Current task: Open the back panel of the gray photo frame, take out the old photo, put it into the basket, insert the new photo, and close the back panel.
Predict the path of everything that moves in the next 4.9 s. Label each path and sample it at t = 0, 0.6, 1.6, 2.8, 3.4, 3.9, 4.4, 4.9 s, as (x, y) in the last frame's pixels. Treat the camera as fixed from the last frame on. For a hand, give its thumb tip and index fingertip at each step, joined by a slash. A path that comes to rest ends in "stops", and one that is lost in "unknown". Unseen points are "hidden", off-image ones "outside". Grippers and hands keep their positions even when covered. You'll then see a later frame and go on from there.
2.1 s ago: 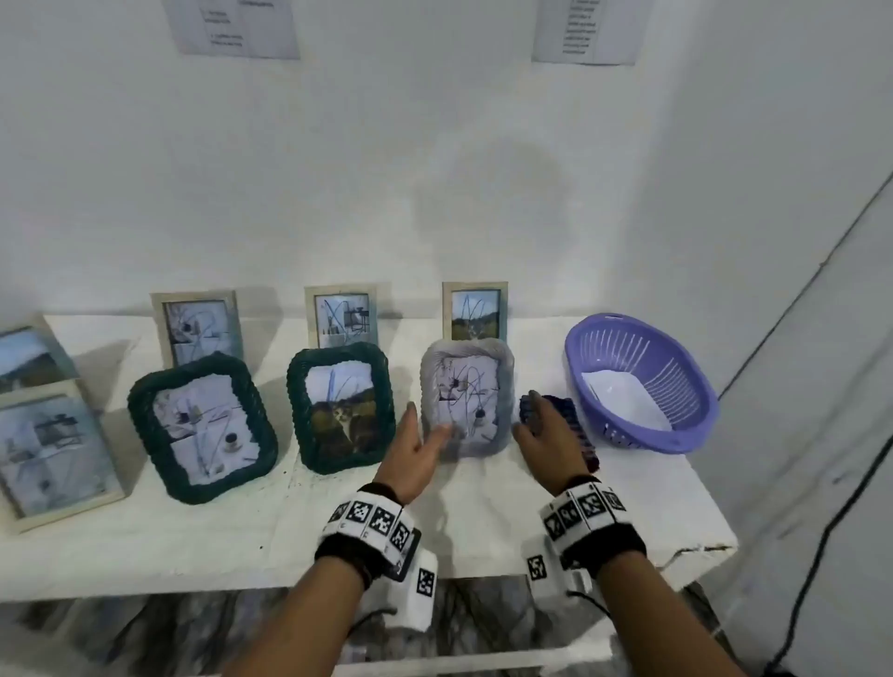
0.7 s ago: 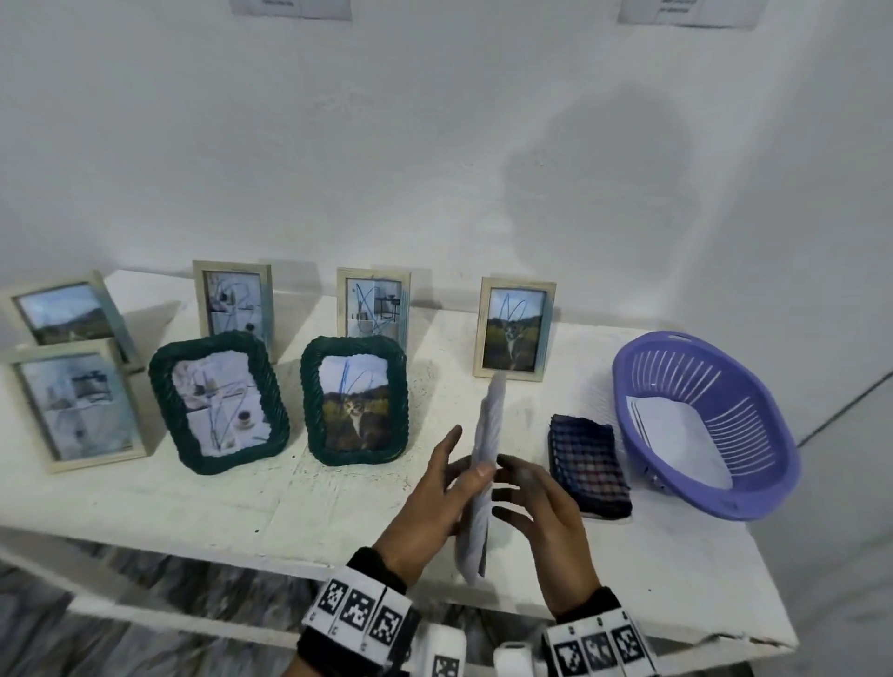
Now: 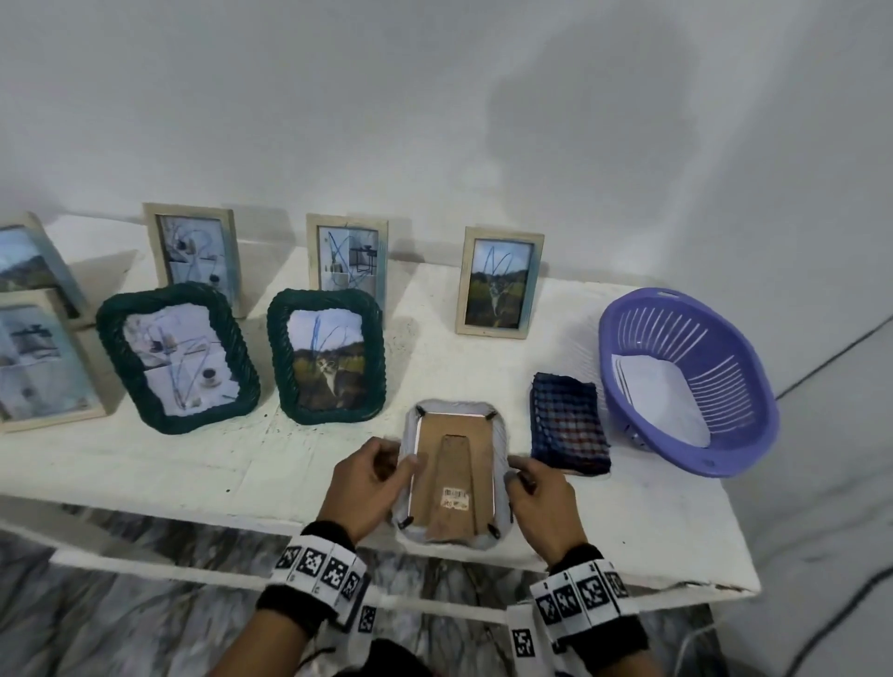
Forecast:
gray photo frame: (452, 472) (452, 473) (457, 495) stops
brown back panel with stand: (453, 475) (454, 476) (458, 498) (458, 499) (456, 497) (460, 480) (516, 486) (587, 543)
left hand: (416, 455)/(405, 453) (451, 473)/(406, 421) (457, 469)/(428, 426) (447, 519)/(405, 435) (411, 530)/(403, 447) (405, 527)/(415, 468) stops
right hand: (510, 474)/(503, 461) (493, 443)/(481, 413) (470, 490)/(481, 447) (522, 545)/(501, 551) (478, 539)/(474, 522) (448, 511)/(482, 499) (526, 527)/(525, 502) (619, 584)/(601, 525)

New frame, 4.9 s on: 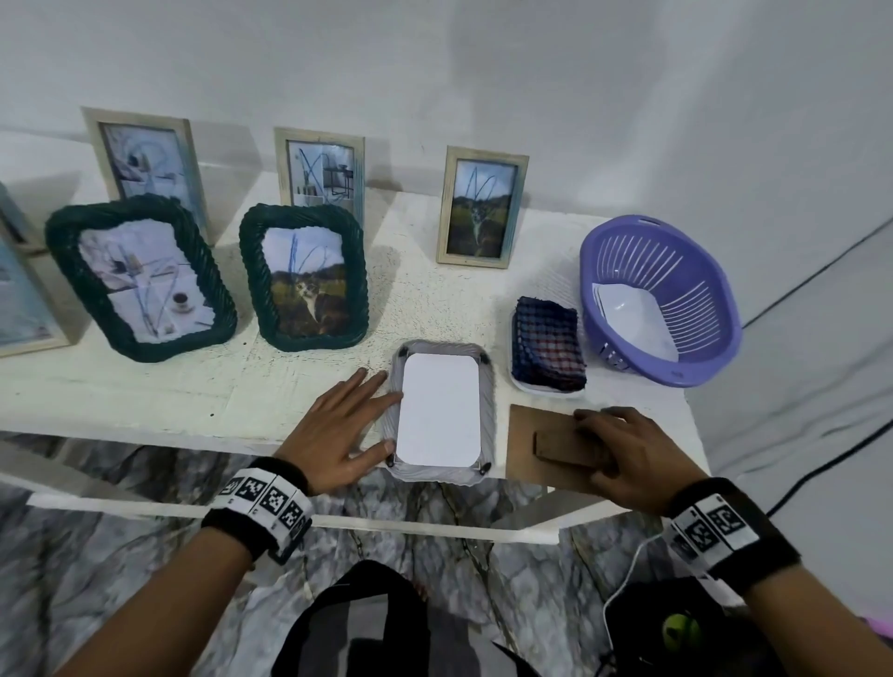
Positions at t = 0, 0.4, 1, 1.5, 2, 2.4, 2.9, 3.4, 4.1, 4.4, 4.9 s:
brown back panel with stand: (565, 448) (553, 433) (573, 437) stops
photo with a coffee cup: (440, 409) (440, 409) (440, 409) (423, 407) (444, 367) (494, 376) (489, 374) (566, 355) (644, 359) (615, 372) (609, 375)
purple plastic basket: (659, 300) (659, 300) (659, 300) (659, 300) (659, 300) (659, 300) (659, 300) (659, 300) (690, 284) (665, 300) (656, 302)
left hand: (391, 442)/(398, 390) (391, 441)/(398, 390) (393, 441)/(398, 389) (396, 443)/(393, 380) (402, 444)/(393, 377) (402, 436)/(396, 375) (449, 402)/(450, 367) (513, 379)/(505, 336) (601, 363)/(595, 358) (581, 356)/(571, 362) (591, 300)/(581, 299)
right hand: (592, 481)/(577, 435) (565, 457)/(560, 422) (415, 472)/(441, 428) (423, 439)/(425, 431) (488, 406)/(488, 381) (552, 420)/(551, 410) (526, 439)/(530, 432) (646, 401)/(669, 356) (702, 350)/(707, 329) (659, 390)/(671, 368) (695, 288)/(690, 276)

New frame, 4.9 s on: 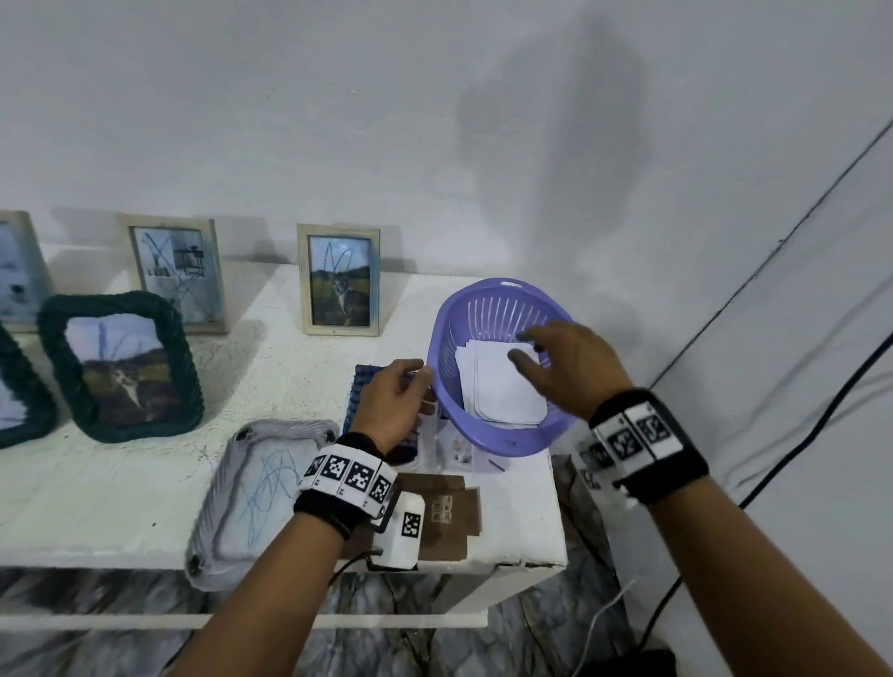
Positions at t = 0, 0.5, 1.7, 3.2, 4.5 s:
brown back panel with stand: (426, 516) (426, 516) (426, 516) (426, 516) (362, 529)
photo of a room with shelves: (505, 382) (506, 386) (421, 325) (265, 497) (257, 499)
left hand: (425, 369)/(424, 368) (439, 384)/(424, 355) (374, 340)/(373, 316) (220, 496)/(231, 467) (196, 504)/(213, 469)
right hand: (514, 354)/(518, 340) (491, 355)/(494, 324) (441, 267)/(418, 249) (301, 502)/(310, 487) (352, 559)/(374, 531)

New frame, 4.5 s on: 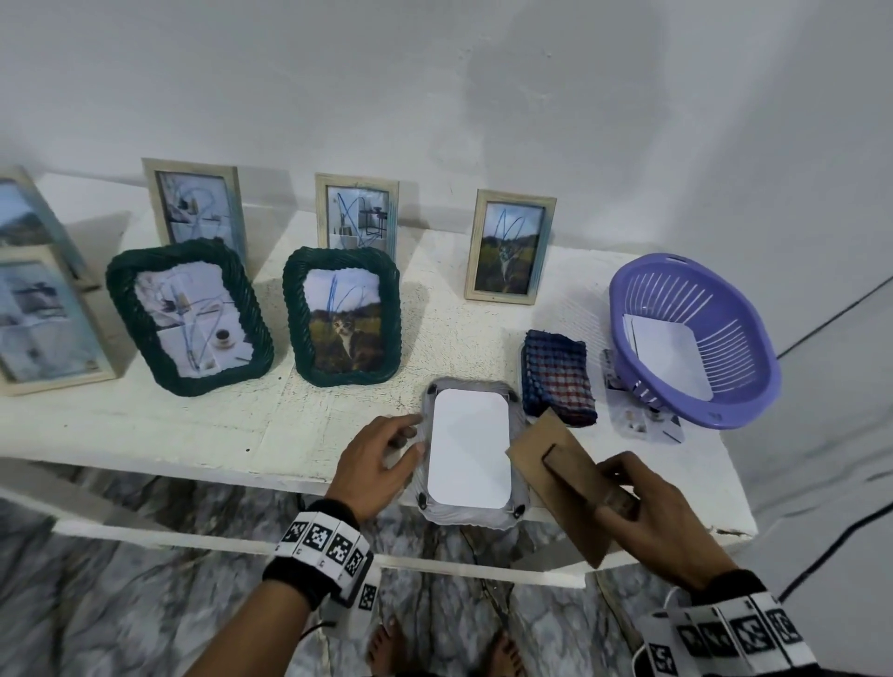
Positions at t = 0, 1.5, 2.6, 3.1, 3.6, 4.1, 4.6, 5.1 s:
brown back panel with stand: (573, 483) (468, 446) stops
left hand: (419, 447)/(422, 418) (422, 451)/(431, 432) (437, 468)/(442, 438) (439, 469)/(442, 440) (451, 470)/(444, 437) (466, 488)/(445, 437) (448, 470)/(445, 438) (432, 508)/(428, 495)
right hand: (593, 508)/(598, 485) (443, 462)/(482, 425) (531, 533)/(508, 508) (509, 521)/(520, 515) (516, 513)/(513, 506) (516, 517)/(514, 515) (488, 529)/(486, 492) (482, 532)/(488, 495)

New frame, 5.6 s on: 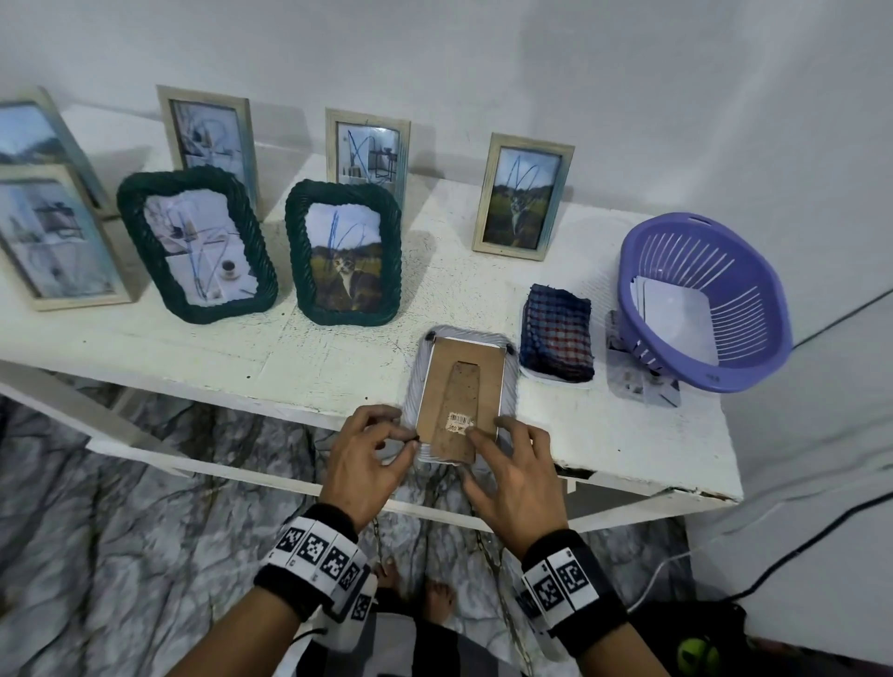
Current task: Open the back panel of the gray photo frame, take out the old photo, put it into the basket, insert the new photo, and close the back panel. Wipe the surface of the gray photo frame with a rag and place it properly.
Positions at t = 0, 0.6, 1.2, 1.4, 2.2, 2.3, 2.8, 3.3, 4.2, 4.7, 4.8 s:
gray photo frame: (462, 395) (464, 397) (461, 412) (461, 412) (458, 413) (459, 412) (460, 413) (458, 413) (470, 389) (455, 395) (454, 396)
photo of a room with shelves: hidden hidden hidden hidden hidden hidden hidden hidden (469, 385) (455, 390) (452, 392)
left hand: (414, 446)/(413, 439) (475, 411)/(464, 365) (466, 427)/(455, 379) (466, 426)/(455, 378) (446, 372)/(425, 350) (443, 364)/(423, 345) (437, 366)/(431, 355) (420, 352)/(413, 350) (426, 366)/(428, 361) (420, 381)/(409, 362) (422, 380)/(412, 354)
right hand: (463, 474)/(474, 440) (506, 373)/(508, 362) (509, 376)/(500, 360) (511, 377)/(497, 359) (472, 404)/(480, 374) (472, 403)/(482, 373) (473, 406)/(481, 375) (471, 409)/(476, 385) (513, 379)/(509, 367) (493, 392)/(504, 391) (501, 374)/(511, 377)

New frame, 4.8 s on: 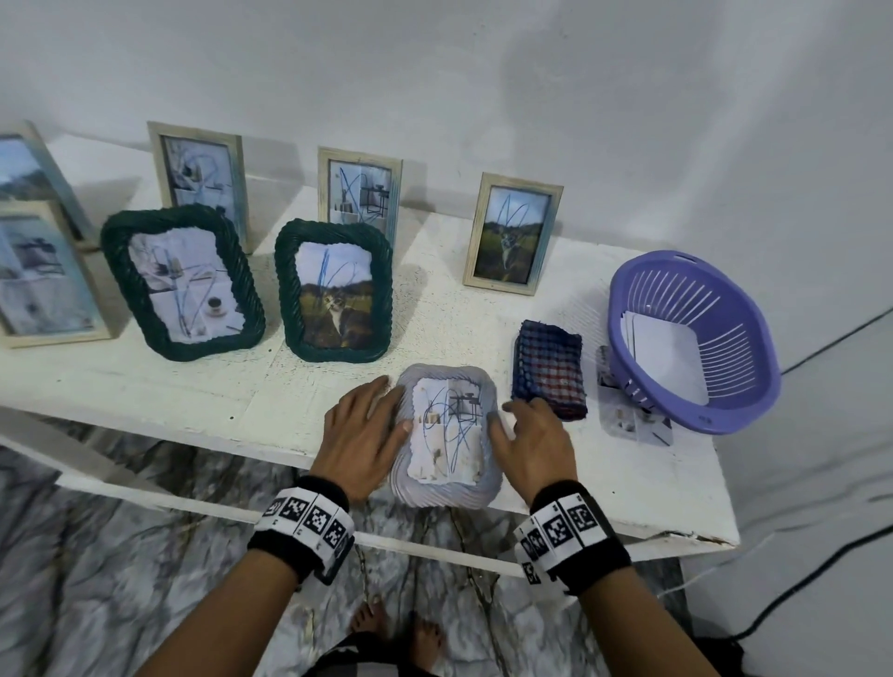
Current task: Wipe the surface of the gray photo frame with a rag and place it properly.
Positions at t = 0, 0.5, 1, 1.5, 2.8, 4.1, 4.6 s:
dark checkered rag: (548, 368) (545, 356) (545, 338) (448, 382) (445, 395) (462, 437) (480, 463)
left hand: (412, 422)/(403, 392) (425, 495)/(412, 386) stops
right hand: (493, 414)/(503, 417) (513, 371)/(545, 357) (553, 356)/(560, 341) (452, 418)/(456, 398) (461, 430)/(442, 413) (482, 469)/(464, 459) (497, 482)/(471, 476)

